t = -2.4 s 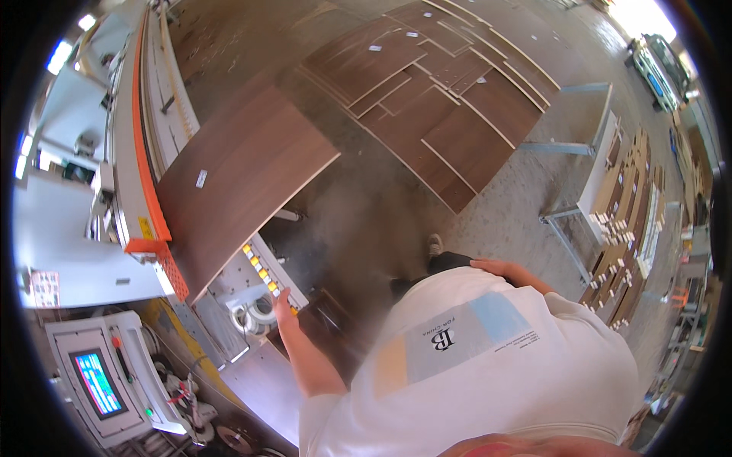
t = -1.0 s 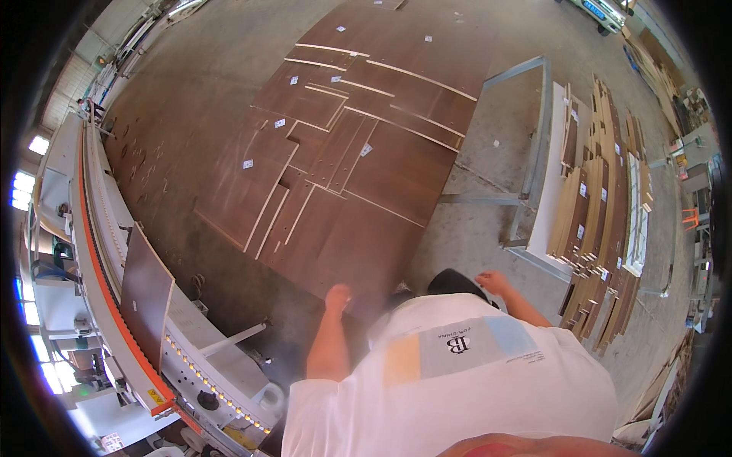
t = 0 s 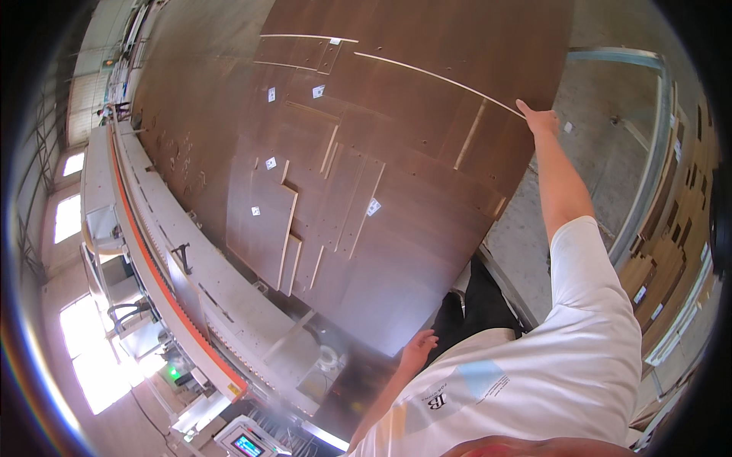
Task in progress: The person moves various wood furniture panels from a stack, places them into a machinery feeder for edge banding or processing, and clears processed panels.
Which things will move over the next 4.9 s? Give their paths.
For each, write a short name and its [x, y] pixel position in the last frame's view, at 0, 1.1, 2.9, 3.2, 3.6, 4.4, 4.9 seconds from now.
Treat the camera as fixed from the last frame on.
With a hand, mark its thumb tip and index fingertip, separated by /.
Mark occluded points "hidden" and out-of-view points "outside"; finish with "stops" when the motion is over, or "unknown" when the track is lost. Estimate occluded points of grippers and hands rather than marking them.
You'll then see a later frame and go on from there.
large brown wood panel: [467, 46] [476, 124] [329, 385] [312, 380] [299, 395] [311, 378] [309, 382]
air blow gun with hose: hidden hidden [294, 425] [294, 425] [294, 425] [293, 419] [305, 438]
left hand: [432, 338]/[431, 332] [429, 229]/[442, 229] [370, 425]/[375, 421] [351, 419]/[356, 416] [327, 422]/[323, 423] [289, 424]/[292, 424] [299, 440]/[299, 441]
right hand: [521, 103]/[551, 116] [470, 277]/[473, 273] [345, 331]/[362, 328] [317, 339]/[333, 334] [314, 370]/[324, 370] [336, 394]/[342, 390] [338, 393]/[343, 389]

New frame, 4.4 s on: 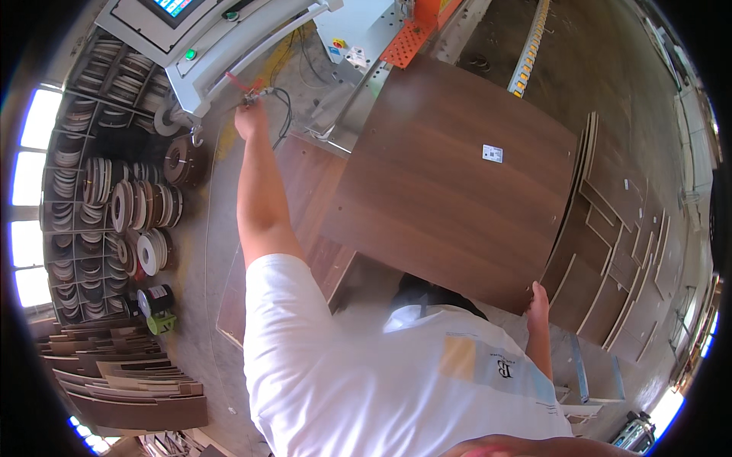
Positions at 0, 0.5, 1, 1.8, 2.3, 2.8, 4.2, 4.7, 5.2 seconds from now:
large brown wood panel: [455, 181] [456, 181] [463, 181] [454, 178] [452, 179] [452, 177] [441, 163] [459, 124] [554, 20]
air blow gun with hose: [248, 97] [229, 147] [378, 167] [414, 324] [370, 340] [307, 309] [381, 284] [400, 290] [481, 261]
left hand: [259, 97]/[249, 101] [249, 145]/[241, 143] [392, 177]/[381, 176] [392, 342]/[382, 328] [368, 361]/[356, 355] [323, 317]/[319, 323] [387, 302]/[383, 299] [402, 310]/[398, 306] [458, 275]/[458, 260]
right hand: [536, 283]/[530, 284] [533, 283]/[527, 284] [528, 287]/[519, 283] [530, 276]/[516, 278] [528, 272]/[515, 275] [531, 267]/[518, 274] [484, 269]/[497, 263] [508, 224]/[517, 221] [541, 291]/[537, 289]

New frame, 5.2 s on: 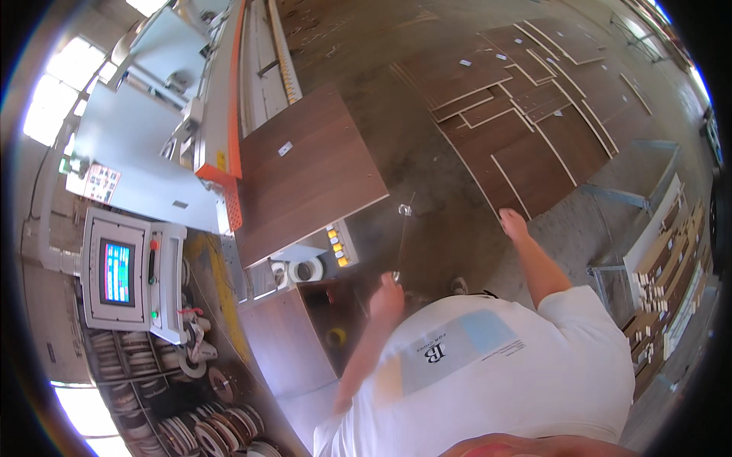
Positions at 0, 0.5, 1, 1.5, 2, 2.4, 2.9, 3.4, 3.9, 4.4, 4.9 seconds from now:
air blow gun with hose: [398, 265] [460, 236] [522, 237] [497, 231] [413, 236] [382, 290] [201, 309] [191, 304] [200, 299] stops
left hand: [401, 288]/[391, 279] [438, 252]/[431, 240] [490, 250]/[486, 236] [471, 247]/[465, 234] [407, 254]/[396, 246] [377, 307]/[374, 298] [227, 310]/[221, 311] [199, 302]/[197, 306] [249, 264]/[249, 263] [388, 170]/[390, 170] [423, 132]/[425, 133]
right hand: [501, 212]/[500, 215] [511, 329]/[509, 332] [514, 309]/[510, 311] [515, 300]/[511, 302] [510, 262]/[509, 270] [479, 202]/[475, 212] [456, 240]/[460, 242] [499, 255]/[501, 253] [491, 261]/[490, 257] [493, 189]/[491, 194] [505, 239]/[505, 243]

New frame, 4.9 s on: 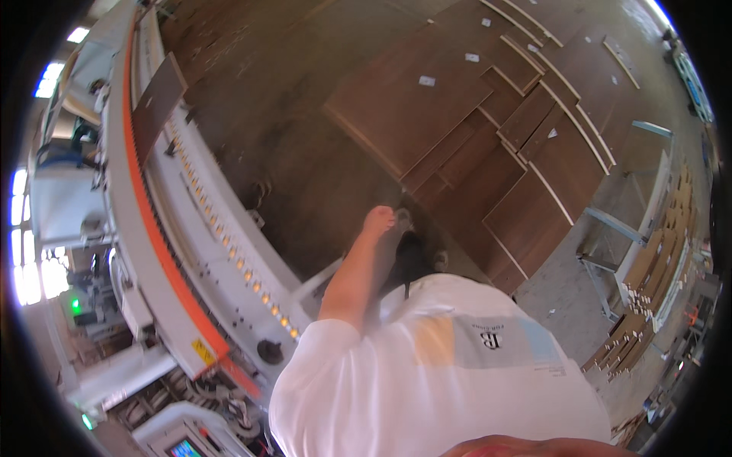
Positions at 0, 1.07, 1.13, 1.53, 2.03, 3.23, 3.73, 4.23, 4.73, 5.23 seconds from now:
grooved brown wood panel: [408, 101] [406, 115] [404, 117] [418, 128] [411, 176] [327, 449] [316, 454] [298, 443] [266, 406] [178, 362]
left hand: [391, 210]/[394, 210] [382, 191]/[384, 200] [385, 201]/[385, 210] [397, 219]/[393, 215] [378, 249]/[379, 239] [390, 415]/[392, 409] [411, 400]/[391, 410] [388, 390]/[377, 391] [360, 370]/[352, 368] [408, 333]/[401, 323]
right hand: [499, 304]/[498, 305] [496, 306]/[492, 309] [499, 299]/[495, 301] [473, 207]/[469, 212] [489, 171]/[475, 171] [360, 343]/[365, 335] [351, 355]/[349, 344] [324, 338]/[322, 324] [356, 304]/[355, 297] [429, 223]/[429, 223]

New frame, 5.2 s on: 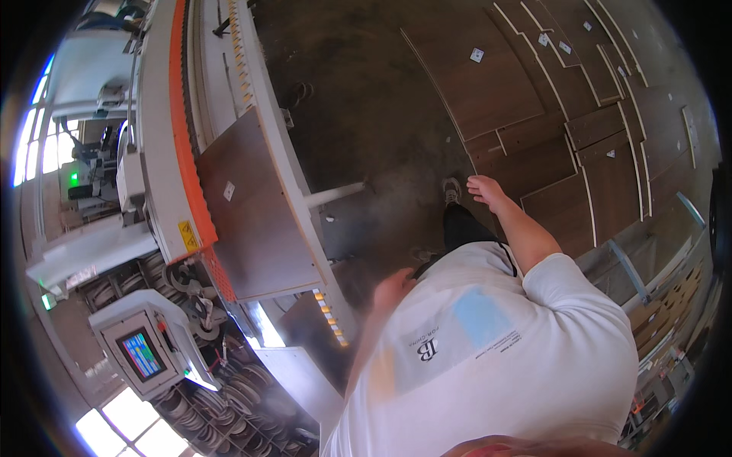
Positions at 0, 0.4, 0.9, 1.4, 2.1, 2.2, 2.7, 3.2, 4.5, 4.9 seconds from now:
square brown wood panel: [475, 71] [475, 74] [488, 92] [495, 106] [346, 235] [331, 252] [301, 297] [297, 301] [267, 226] outside
left hand: [413, 282]/[408, 269] [404, 283]/[399, 277] [414, 278]/[409, 271] [411, 260]/[408, 251] [340, 286]/[340, 269] [331, 300]/[331, 282] [314, 318]/[313, 315] [329, 318]/[318, 322] [293, 269]/[281, 272] [329, 246]/[323, 237]
right hand: [470, 177]/[468, 178] [484, 135]/[482, 143] [499, 150]/[501, 155] [523, 150]/[521, 146] [474, 224]/[459, 215] [452, 230]/[438, 220] [381, 276]/[383, 269] [384, 286]/[390, 282] [401, 240]/[399, 231] [506, 247]/[509, 246]

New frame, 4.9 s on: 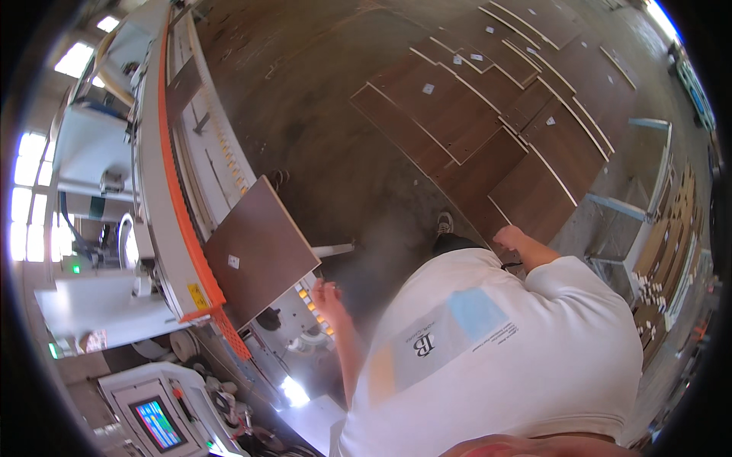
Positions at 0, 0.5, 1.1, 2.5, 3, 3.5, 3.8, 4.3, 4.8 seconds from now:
small notched wood panel: [467, 50] [467, 50] [467, 50] [456, 62] [448, 70] [428, 55] [404, 65] [331, 106] [273, 199]
left hand: [328, 285]/[322, 279] [396, 244]/[393, 236] [419, 182]/[417, 180] [459, 82]/[454, 70] [449, 83]/[448, 88] [428, 73]/[427, 73] [412, 93]/[410, 87] [326, 137]/[327, 129] [284, 216]/[281, 217]
right hand: [495, 245]/[498, 243] [482, 239]/[480, 240] [489, 238]/[486, 242] [456, 315]/[448, 323] [469, 314]/[464, 322] [493, 201]/[492, 205] [458, 106]/[448, 108] [395, 135]/[391, 140] [310, 171]/[295, 151]

